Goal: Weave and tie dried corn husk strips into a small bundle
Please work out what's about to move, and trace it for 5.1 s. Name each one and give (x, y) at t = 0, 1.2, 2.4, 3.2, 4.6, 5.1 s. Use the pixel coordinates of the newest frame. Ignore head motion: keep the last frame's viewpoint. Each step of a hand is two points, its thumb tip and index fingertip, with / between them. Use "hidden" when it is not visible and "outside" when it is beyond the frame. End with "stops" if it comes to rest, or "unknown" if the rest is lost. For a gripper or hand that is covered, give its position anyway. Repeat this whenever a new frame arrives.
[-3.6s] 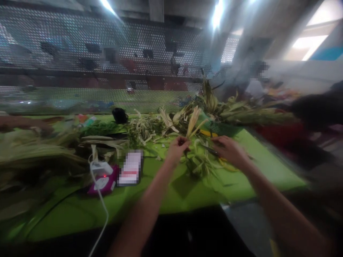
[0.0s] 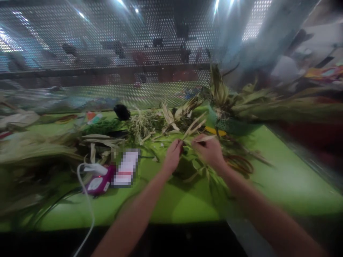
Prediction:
right hand: (191, 143)/(191, 144) (192, 143)/(191, 141) (195, 137)/(197, 141) (187, 154)/(180, 154) (191, 144)/(190, 144) (187, 150)/(186, 152)

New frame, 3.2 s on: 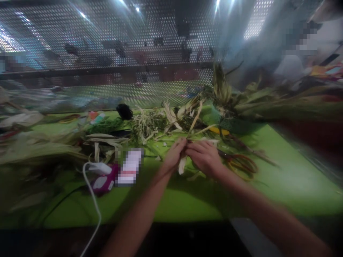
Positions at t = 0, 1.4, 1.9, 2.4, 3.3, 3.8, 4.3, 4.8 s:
bundle of dried corn husk strips: (187, 142) (186, 142) (185, 143) (192, 145) (193, 144) (193, 145) (197, 147) (194, 145)
left hand: (187, 139)/(187, 143) (185, 139)/(187, 143) (186, 138)/(186, 144) (193, 145)/(194, 150) (192, 144)/(193, 148) (195, 147)/(197, 147) (202, 152)/(203, 151) (193, 145)/(194, 146)
right hand: (191, 153)/(184, 153) (194, 144)/(193, 143) (191, 149)/(189, 152) (200, 138)/(200, 136) (196, 142)/(197, 142) (197, 143)/(199, 143) (198, 144)/(203, 149) (194, 140)/(197, 148)

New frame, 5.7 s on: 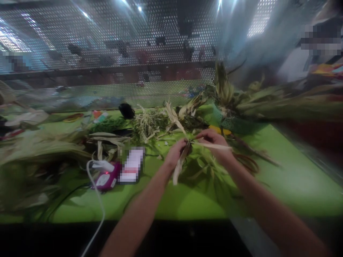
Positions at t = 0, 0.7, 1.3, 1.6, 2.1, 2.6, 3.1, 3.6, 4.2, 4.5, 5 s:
bundle of dried corn husk strips: (190, 142) (188, 141) (190, 141) (188, 140) (183, 138) (189, 140) (187, 141) (186, 139) (195, 141) (192, 140) (188, 140)
right hand: (199, 139)/(197, 137) (193, 150)/(192, 145) (197, 141)/(192, 138) (196, 144)/(192, 135) (197, 147)/(195, 144) (196, 143)/(195, 141) (198, 143)/(196, 134) (194, 147)/(188, 144) (197, 140)/(199, 143) (196, 141)/(195, 140) (193, 142)/(194, 142)

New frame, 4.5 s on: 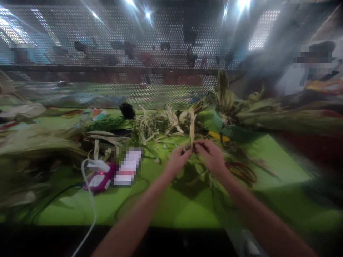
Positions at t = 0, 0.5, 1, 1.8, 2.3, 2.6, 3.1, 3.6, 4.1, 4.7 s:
bundle of dried corn husk strips: (192, 145) (188, 144) (190, 148) (190, 149) (191, 147) (191, 148) (191, 151) stops
left hand: (194, 149)/(194, 152) (188, 146)/(187, 153) (190, 154)/(191, 157) (194, 152)/(193, 155) (190, 149)/(190, 153) (189, 152)/(190, 155) (190, 155)/(189, 158) (190, 154)/(187, 158) (191, 155)/(187, 159) (191, 157)/(189, 160)
right hand: (196, 146)/(195, 145) (193, 147)/(193, 146) (193, 152)/(189, 150) (196, 148)/(192, 147) (197, 143)/(196, 146) (206, 138)/(201, 136) (195, 150)/(194, 153) (195, 150)/(196, 154) (195, 150)/(197, 154) (194, 152)/(197, 157)

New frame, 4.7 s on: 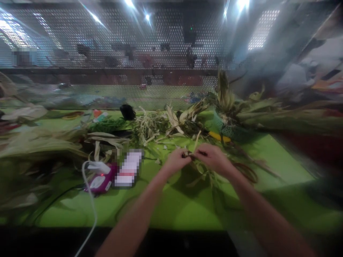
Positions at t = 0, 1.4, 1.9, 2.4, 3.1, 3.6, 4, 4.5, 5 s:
bundle of dried corn husk strips: (191, 154) (189, 157) (189, 157) (189, 155) (191, 152) (190, 146) (194, 149) (182, 142) (185, 145)
left hand: (191, 158)/(189, 161) (193, 164)/(191, 164) (192, 165)/(192, 162) (190, 162)/(193, 164) (192, 158)/(195, 156) (188, 150)/(185, 153) (191, 156)/(194, 154) (181, 140)/(184, 142) unknown
right hand: (194, 153)/(198, 158) (192, 157)/(193, 160) (195, 156)/(194, 159) (195, 155)/(192, 157) (197, 148)/(196, 146) (197, 148)/(200, 146) (199, 143)/(201, 147) (202, 142)/(203, 143) (190, 155)/(189, 153)

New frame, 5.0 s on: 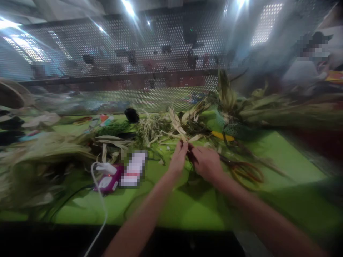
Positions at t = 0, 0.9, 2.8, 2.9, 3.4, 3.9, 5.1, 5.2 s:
bundle of dried corn husk strips: (187, 145) (191, 149) (191, 149) (191, 150) (193, 150) (196, 149) (186, 147) (187, 147)
right hand: (192, 155)/(191, 153) (201, 143)/(203, 147) (195, 150)/(199, 149) (195, 152)/(196, 153) (197, 149)/(195, 147) (202, 142)/(204, 142) (193, 153)/(193, 152) (194, 149)/(194, 148)

